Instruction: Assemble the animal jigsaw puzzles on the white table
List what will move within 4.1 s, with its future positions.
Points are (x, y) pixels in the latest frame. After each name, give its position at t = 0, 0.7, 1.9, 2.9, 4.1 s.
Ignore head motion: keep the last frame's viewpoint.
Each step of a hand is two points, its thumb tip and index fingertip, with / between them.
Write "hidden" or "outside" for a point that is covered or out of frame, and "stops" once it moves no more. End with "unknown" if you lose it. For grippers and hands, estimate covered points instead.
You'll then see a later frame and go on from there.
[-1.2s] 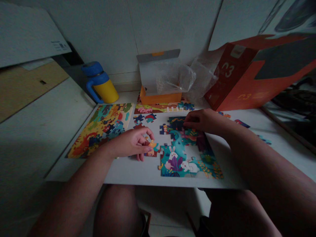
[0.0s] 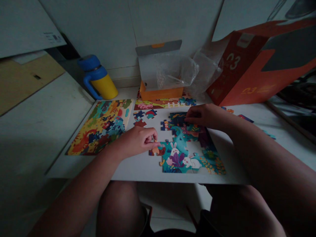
teal puzzle piece with yellow leaf: (153, 140) (175, 138) (156, 163) (158, 163) (159, 164)
left hand: (158, 145)/(155, 143) (162, 137)/(159, 133) (155, 164)/(158, 156) (152, 163)/(159, 158) (158, 173)/(163, 165)
right hand: (186, 121)/(188, 120) (177, 134)/(176, 130) (180, 120)/(185, 121) stops

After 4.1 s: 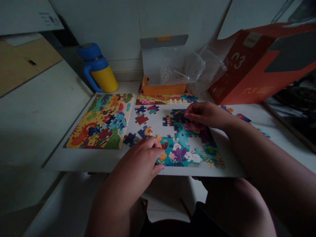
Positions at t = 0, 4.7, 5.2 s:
teal puzzle piece with yellow leaf: (161, 158) (169, 157) (169, 157)
right hand: (183, 117)/(188, 118) (183, 144)/(184, 139) (184, 151)/(182, 138)

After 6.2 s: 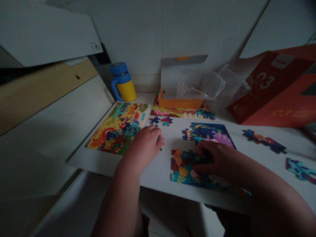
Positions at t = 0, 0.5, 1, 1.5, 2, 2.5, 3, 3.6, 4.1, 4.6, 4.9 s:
blue and orange puzzle piece: (158, 143) (158, 143) (159, 142) (159, 142) (161, 139) (160, 138) (161, 138) (166, 147) stops
navy and red-orange puzzle piece: (253, 136) (253, 136) (253, 136) (253, 136) (253, 136) (253, 136) (253, 136) (257, 134) (250, 140) (250, 139) (236, 133)
left hand: (163, 140)/(162, 143) (165, 144)/(161, 138) (162, 149)/(157, 141) (161, 149)/(155, 141) (164, 142)/(162, 141) (165, 142)/(162, 138) (166, 141)/(162, 137) (171, 149)/(173, 150) (172, 152)/(175, 150) (171, 152)/(173, 150) (171, 152)/(172, 150)
right hand: (197, 167)/(201, 157) (197, 168)/(202, 157) (198, 166)/(202, 156) (198, 167)/(201, 156) (197, 162)/(197, 154) (198, 152)/(192, 148) (197, 160)/(190, 154) (246, 133)/(244, 130) (249, 141)/(248, 140) (245, 142)/(251, 137) (235, 136)/(234, 122)

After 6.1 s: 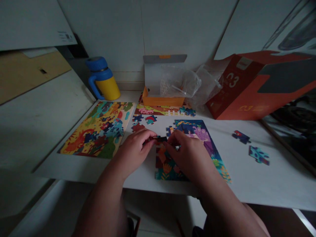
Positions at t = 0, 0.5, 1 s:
left hand: (153, 140)/(157, 139) (152, 141)/(160, 138) (153, 143)/(161, 134)

